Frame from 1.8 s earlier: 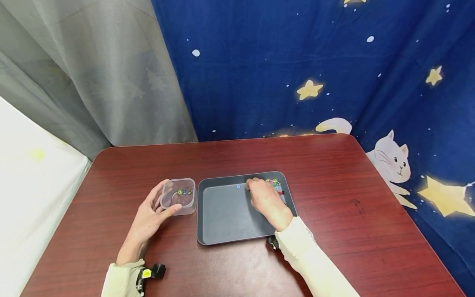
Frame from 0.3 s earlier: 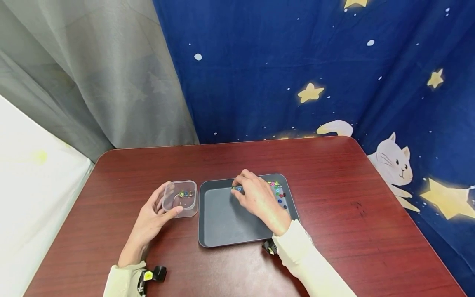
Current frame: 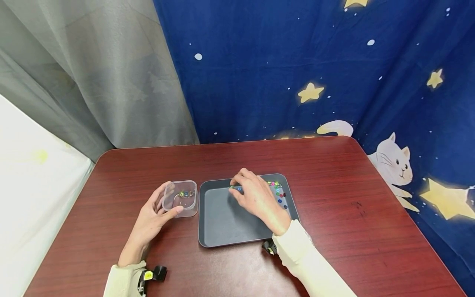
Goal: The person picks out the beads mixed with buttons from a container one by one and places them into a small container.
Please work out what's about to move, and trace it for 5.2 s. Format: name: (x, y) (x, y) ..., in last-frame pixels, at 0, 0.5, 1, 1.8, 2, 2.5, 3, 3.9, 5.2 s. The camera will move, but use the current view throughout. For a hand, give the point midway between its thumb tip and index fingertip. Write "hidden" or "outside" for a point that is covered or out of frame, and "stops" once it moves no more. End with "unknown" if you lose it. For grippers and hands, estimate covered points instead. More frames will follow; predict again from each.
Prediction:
green glass bead: (231, 187) (228, 187) (224, 187) (217, 188) (216, 189) (211, 190) (203, 196) (197, 198) (189, 201)
right hand: (226, 190) (222, 190) (218, 190) (212, 192) (210, 192) (205, 193) (198, 197) (191, 200) (183, 202)

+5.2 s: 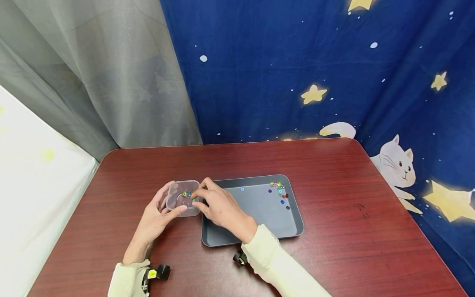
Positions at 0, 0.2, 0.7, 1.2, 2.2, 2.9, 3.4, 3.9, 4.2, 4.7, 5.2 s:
green glass bead: (194, 200) (192, 204) (189, 213) stops
right hand: (187, 202) (187, 202) (189, 202) (191, 201) (208, 194) (219, 191) (230, 189) (243, 186) (248, 186) (255, 185) (265, 183)

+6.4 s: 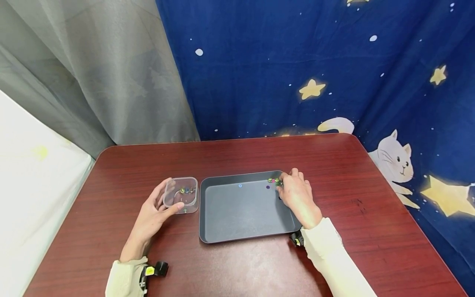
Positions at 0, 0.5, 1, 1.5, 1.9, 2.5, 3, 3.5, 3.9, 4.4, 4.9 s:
green glass bead: hidden (281, 186) (281, 186) (275, 179) (269, 176) (263, 173) (256, 174) (249, 173) (245, 174) (241, 176) (237, 177)
right hand: (275, 185) (276, 187) (275, 189) (271, 182) (264, 178) (258, 175) (250, 176) (244, 175) (240, 175) (235, 178) (231, 180)

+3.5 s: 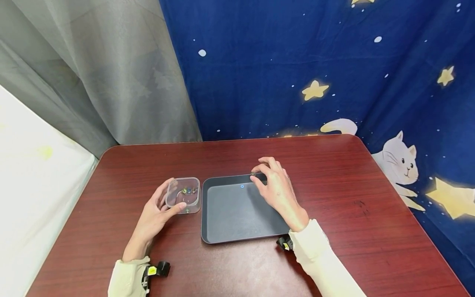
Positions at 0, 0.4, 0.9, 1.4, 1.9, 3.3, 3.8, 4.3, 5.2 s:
green glass bead: (252, 174) (248, 175) (244, 177) (240, 178) (235, 179) (219, 186) (214, 188) (210, 190) (205, 191)
right hand: (247, 176) (243, 177) (238, 179) (234, 181) (229, 182) (214, 189) (209, 191) (205, 191) (199, 194)

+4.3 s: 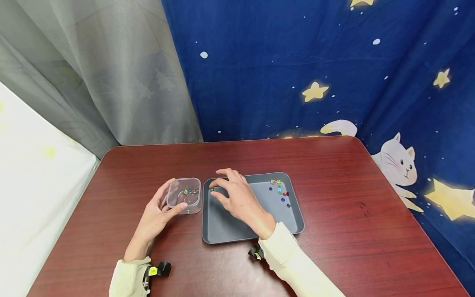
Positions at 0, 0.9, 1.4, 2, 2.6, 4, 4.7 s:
green glass bead: (211, 190) (205, 192) (202, 195) (196, 197) (193, 198) hidden hidden
right hand: (205, 191) (200, 194) (196, 196) (190, 199) (187, 200) (191, 200) (199, 199)

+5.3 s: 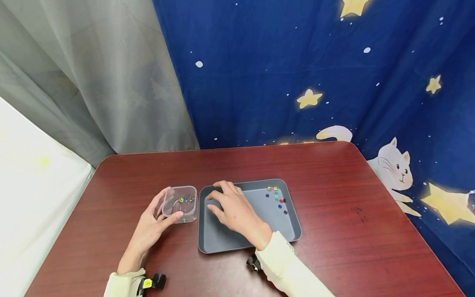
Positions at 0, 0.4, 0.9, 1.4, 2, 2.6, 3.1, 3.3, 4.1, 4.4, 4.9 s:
right hand: (203, 203) (210, 200) (218, 197) (224, 196) (232, 194) (243, 192) (251, 191) (253, 190) (262, 191) (265, 190) (272, 191)

